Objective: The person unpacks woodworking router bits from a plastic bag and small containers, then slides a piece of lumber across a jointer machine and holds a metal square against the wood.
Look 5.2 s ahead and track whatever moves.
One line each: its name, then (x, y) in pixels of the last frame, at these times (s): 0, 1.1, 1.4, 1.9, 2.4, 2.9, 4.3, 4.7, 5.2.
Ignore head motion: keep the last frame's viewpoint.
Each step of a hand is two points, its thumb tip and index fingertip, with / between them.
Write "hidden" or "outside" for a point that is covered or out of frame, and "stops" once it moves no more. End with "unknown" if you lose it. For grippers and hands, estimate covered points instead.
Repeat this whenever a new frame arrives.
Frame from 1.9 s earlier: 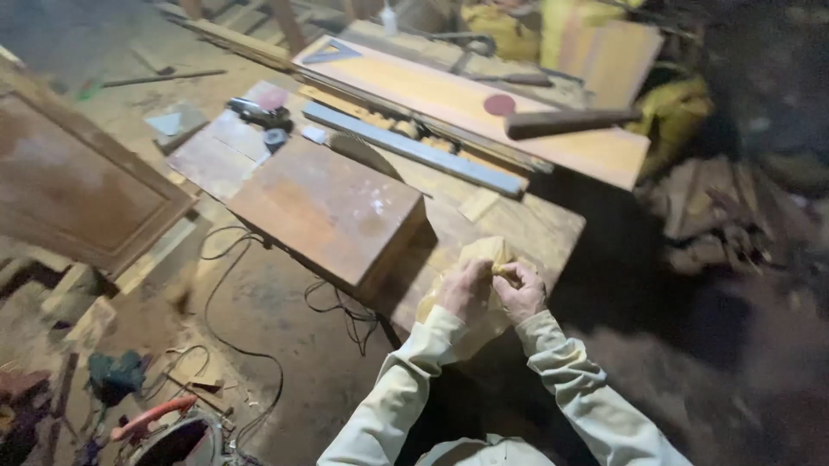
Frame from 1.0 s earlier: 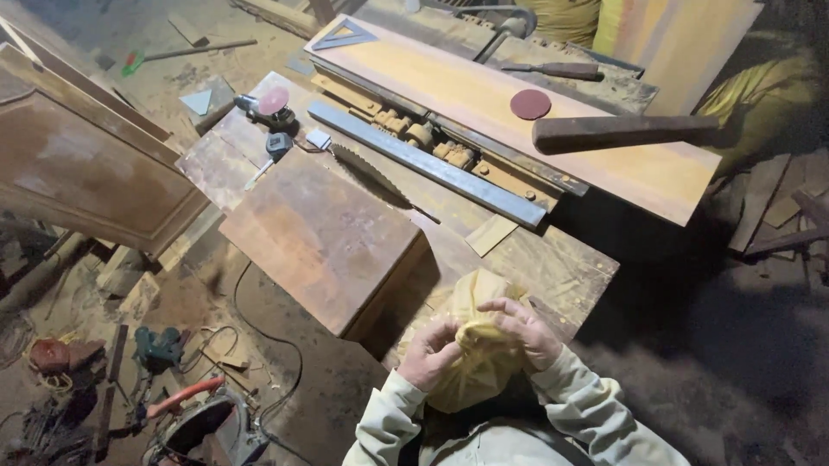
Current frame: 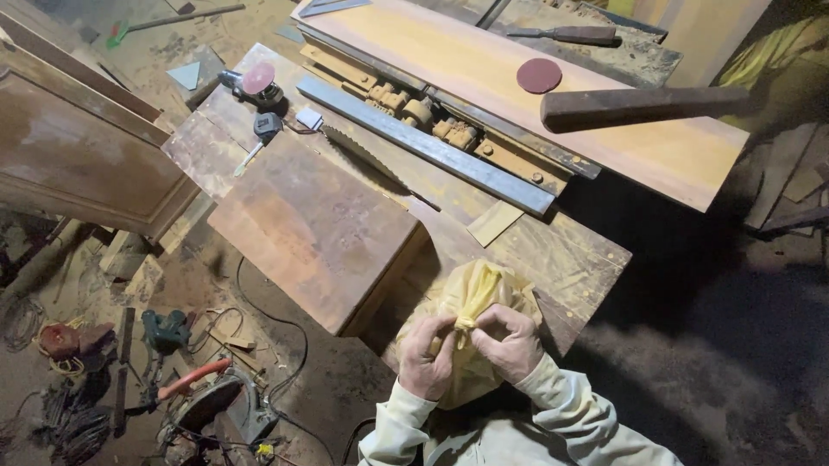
yellow plastic bag: (469, 324) (479, 301) (461, 282) (457, 282) (442, 247) (476, 255) (479, 319) (494, 314) (479, 276)
left hand: (455, 330)/(457, 320) (427, 386)/(440, 372) (373, 354)/(375, 346) (394, 346)/(396, 347) (393, 346)/(391, 330) (482, 378)/(482, 384) (505, 409)/(514, 396) (474, 370)/(475, 369) (431, 298)/(429, 292)
right hand: (472, 329)/(473, 330) (488, 293)/(477, 312) (510, 305)/(485, 316) (538, 274)/(532, 271) (530, 293)/(534, 290) (621, 280)/(634, 287) (505, 402)/(500, 377) (519, 393)/(526, 396) (506, 362)/(498, 333)

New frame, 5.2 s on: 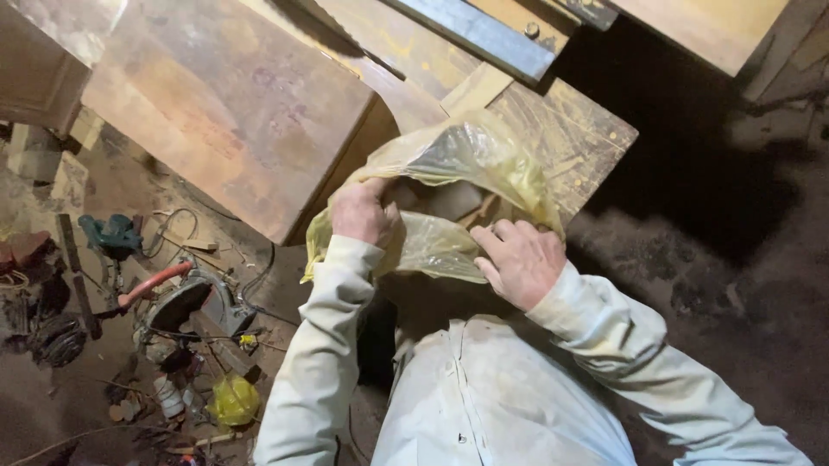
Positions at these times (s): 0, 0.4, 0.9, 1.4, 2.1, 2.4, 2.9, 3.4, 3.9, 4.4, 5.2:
yellow plastic bag: (453, 175) (454, 167) (457, 181) (456, 122) (462, 109) (473, 112) (485, 111) stops
small cardboard box: (460, 207) (460, 207) (416, 248) (428, 205) (438, 182) (438, 189) (444, 205) (446, 205) (441, 206) (444, 195) (443, 195)
left hand: (394, 197)/(392, 190) (420, 260)/(391, 201) (421, 290)/(379, 224) (429, 243)/(403, 188) (446, 188)/(418, 147) (403, 187)/(404, 172) (398, 193)/(382, 175) (409, 226)/(411, 243) (407, 229)/(407, 237) (411, 229)/(409, 233) (430, 240)/(427, 211)
right hand: (481, 268)/(474, 236) (473, 262)/(468, 257) (476, 275)/(486, 267) (482, 163)/(492, 140) (489, 108)/(490, 127) (497, 203)/(512, 132) (517, 195)/(524, 200) (471, 208)/(492, 182) (465, 156)/(464, 134) (446, 114)/(453, 109) (447, 213)/(457, 174)

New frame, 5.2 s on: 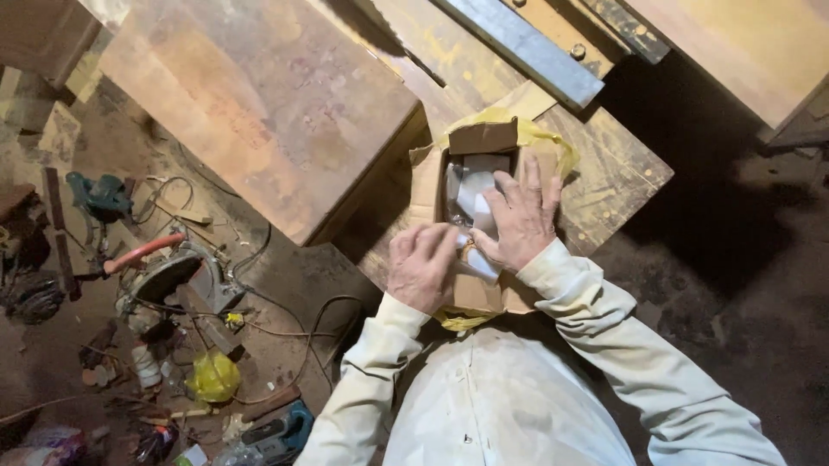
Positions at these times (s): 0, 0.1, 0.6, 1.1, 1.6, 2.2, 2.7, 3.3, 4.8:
white plastic bit case: (484, 214) (484, 214) (500, 217) (517, 238) (550, 238) (493, 279) (506, 300) (517, 360) (441, 316)
white plastic case cap with black marking: hidden hidden hidden (488, 250) (505, 254) (463, 285) (397, 245) (287, 150) (400, 339)
white plastic bit case with rubber band: (474, 258) (478, 261) (471, 260) (452, 237) (466, 260) stops
left hand: (455, 259)/(457, 231) (464, 266)/(466, 239) (451, 283)/(460, 243) (455, 257)/(442, 221) (488, 284)/(475, 227) (501, 308)/(467, 260) (424, 262)/(395, 220) (312, 151)/(274, 136) (411, 357)/(403, 302)
right hand: (472, 231)/(488, 195) (477, 236)/(490, 198) (482, 236)/(487, 195) (506, 258)/(526, 217) (553, 250)/(573, 217) (492, 241)/(475, 256) (508, 251)/(482, 272) (520, 312)/(484, 318) (415, 320)/(419, 295)

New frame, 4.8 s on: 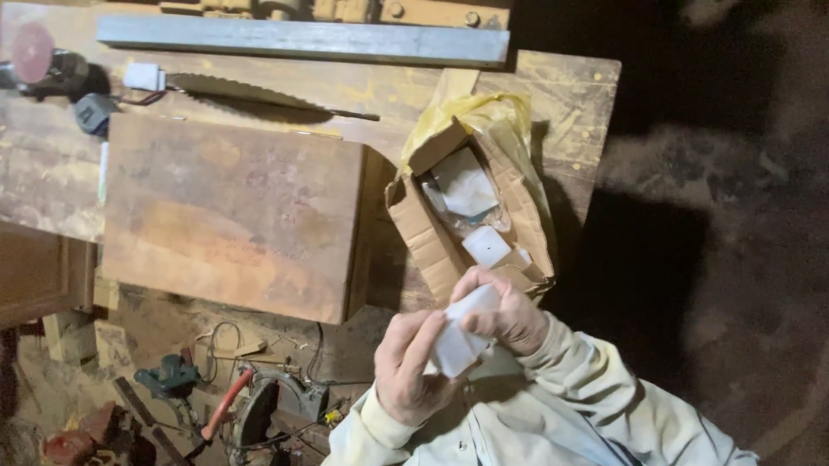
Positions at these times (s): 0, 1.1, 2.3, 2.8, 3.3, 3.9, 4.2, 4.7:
white plastic bit case: (477, 308) (293, 237) (280, 232) stops
white plastic case cap with black marking: (451, 349) (270, 249) (253, 231) stops
white plastic bit case with rubber band: (487, 250) (483, 239) (434, 269) (413, 279) (408, 278) (417, 273) (417, 269) (418, 263)
white plastic case cap: (486, 246) (480, 234) (475, 267) (492, 275) (474, 282) (476, 275) (479, 276) (471, 278)
left hand: (476, 360)/(438, 316) (298, 244)/(254, 221) (437, 297)/(433, 248) (417, 292)/(407, 255) (428, 303)/(400, 259) (425, 283)/(406, 255) stops
right hand: (464, 324)/(457, 300) (466, 271)/(473, 228) (459, 288)/(463, 250) (470, 307)/(476, 276) (448, 310)/(449, 285) (454, 297)/(453, 279) (451, 297)/(457, 282) (442, 289)/(448, 268)

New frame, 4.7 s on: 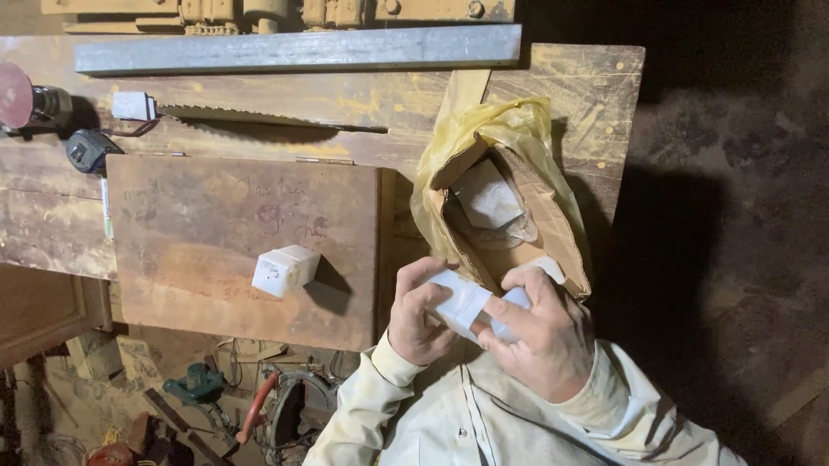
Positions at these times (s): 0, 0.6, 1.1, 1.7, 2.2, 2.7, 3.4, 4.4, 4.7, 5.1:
white plastic bit case with rubber band: (456, 303) (461, 296) (465, 300) (454, 321) (381, 360) (313, 374) (348, 381) (407, 337) (407, 333) (407, 348)
white plastic case cap: (512, 312) (517, 305) (519, 296) (509, 317) (488, 348) (430, 272) stops
yellow router bit with steel shank: hidden hidden hidden hidden (380, 364) (313, 381) (351, 393) (372, 367) hidden hidden
left hand: (464, 321)/(443, 292) (475, 309)/(445, 287) (463, 309)/(450, 294) (447, 322)/(442, 310) (413, 387)/(377, 338) (321, 389)/(307, 347) (306, 409)/(336, 354) (309, 410)/(311, 391) (325, 383)/(325, 370) (364, 371)/(363, 362)
right hand: (480, 322)/(487, 302) (490, 307)/(490, 300) (495, 316)/(495, 295) (484, 328)/(480, 311) (448, 353)/(450, 333) (420, 269)/(424, 256) (382, 337)/(358, 303) (430, 323)/(418, 319) (427, 342)/(436, 301) (415, 352)/(426, 319)

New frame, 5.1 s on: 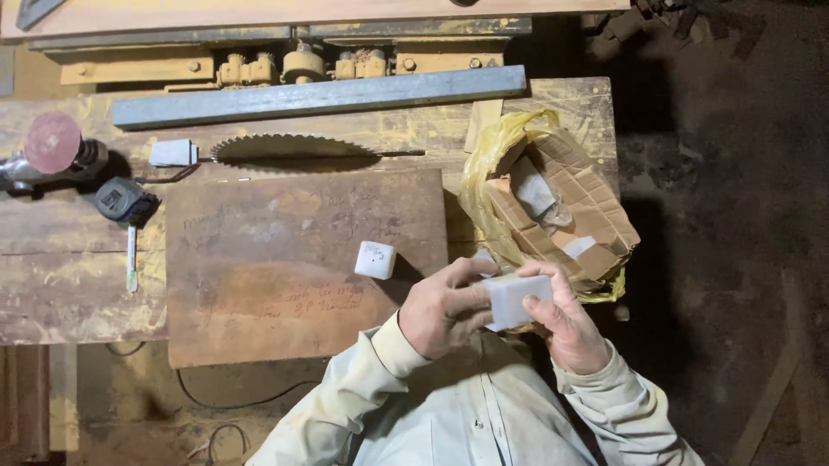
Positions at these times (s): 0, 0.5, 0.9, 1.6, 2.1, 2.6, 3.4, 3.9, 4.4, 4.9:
white plastic bit case with rubber band: (518, 300) (516, 299) (519, 298) (502, 311) (515, 308) (558, 273) (599, 251) (584, 272) stops
yellow router bit with steel shank: hidden hidden hidden hidden hidden (545, 277) (514, 263) (498, 277) (479, 288) (481, 295)
left hand: (501, 312)/(496, 306) (511, 316)/(495, 307) (500, 308)/(517, 287) (493, 321)/(493, 306) (505, 317)/(504, 303) (552, 283)/(538, 266) (508, 270)/(498, 254) (484, 274)/(497, 255) (469, 265)/(494, 261) (463, 265)/(497, 269)
right hand: (532, 297)/(527, 273) (533, 281)/(517, 270) (535, 279)/(520, 272) (517, 302)/(505, 290) (536, 293)/(516, 292) (576, 253)/(555, 259) (619, 215)/(585, 227) (608, 248)/(569, 248) stops

